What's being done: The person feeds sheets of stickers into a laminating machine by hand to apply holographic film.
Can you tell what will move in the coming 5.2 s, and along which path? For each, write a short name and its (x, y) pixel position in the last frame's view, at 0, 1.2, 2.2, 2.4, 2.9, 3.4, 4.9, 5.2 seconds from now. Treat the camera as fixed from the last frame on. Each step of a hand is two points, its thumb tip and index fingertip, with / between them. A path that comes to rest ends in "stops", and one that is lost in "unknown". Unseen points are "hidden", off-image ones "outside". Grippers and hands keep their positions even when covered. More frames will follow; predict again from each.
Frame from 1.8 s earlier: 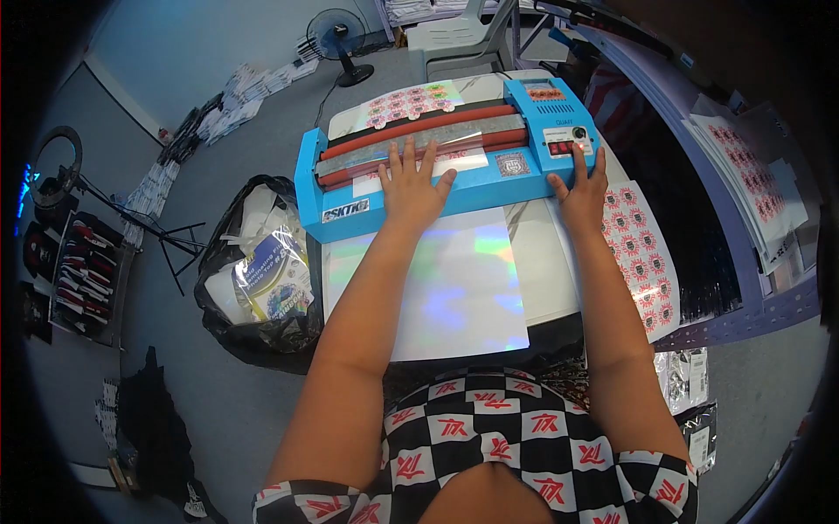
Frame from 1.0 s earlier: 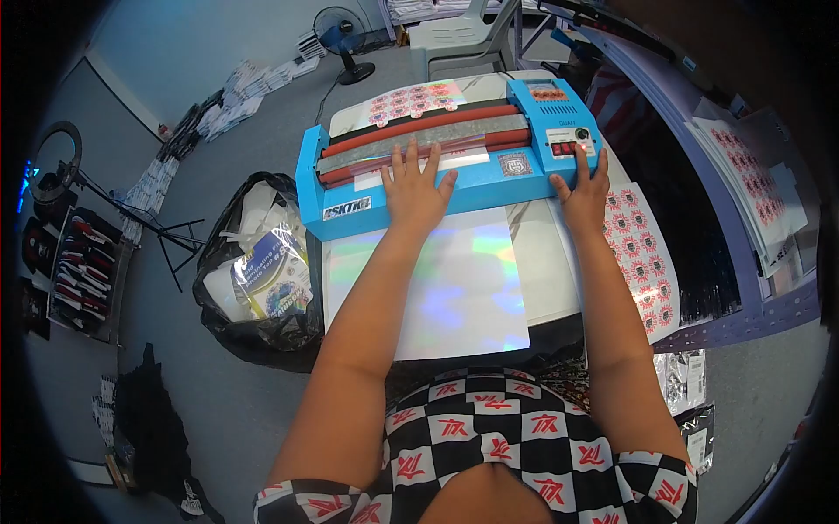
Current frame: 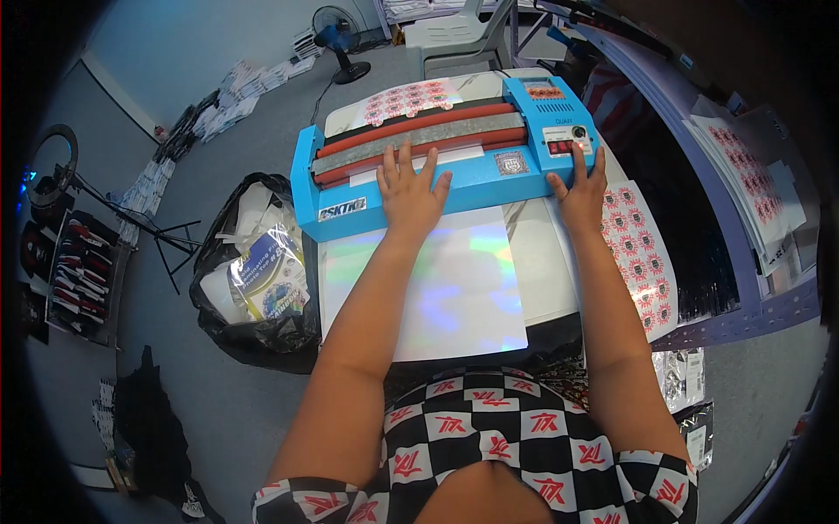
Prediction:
red-patterned sticker sheet with holographic film: (406, 105) (407, 105) (406, 105) (405, 104) (405, 105) (406, 101) (392, 94) (391, 88)
left hand: (448, 174)/(434, 152) (444, 174)/(434, 156) (444, 174)/(435, 153) (442, 175)/(435, 149) (441, 173)/(431, 144) (417, 138)/(401, 115) (354, 120)/(350, 115) (345, 123)/(344, 119)

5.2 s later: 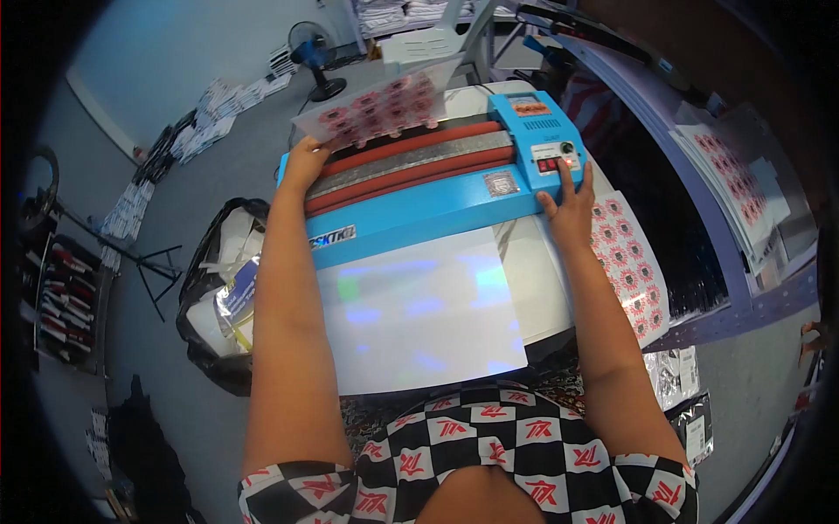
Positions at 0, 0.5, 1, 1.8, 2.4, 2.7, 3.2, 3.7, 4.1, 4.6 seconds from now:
red-patterned sticker sheet with holographic film: (375, 109) (368, 110) (364, 109) (361, 111) (362, 111) (356, 111) (349, 102) (331, 86) (316, 82) (324, 86)
left hand: (329, 147)/(327, 143) (318, 143)/(320, 138) (316, 141)/(320, 134) (312, 141)/(317, 136) (312, 140)/(316, 136) (307, 143)/(314, 133) (306, 139)/(312, 129) (321, 130)/(325, 114) (323, 133)/(327, 116) (317, 127)/(324, 108)

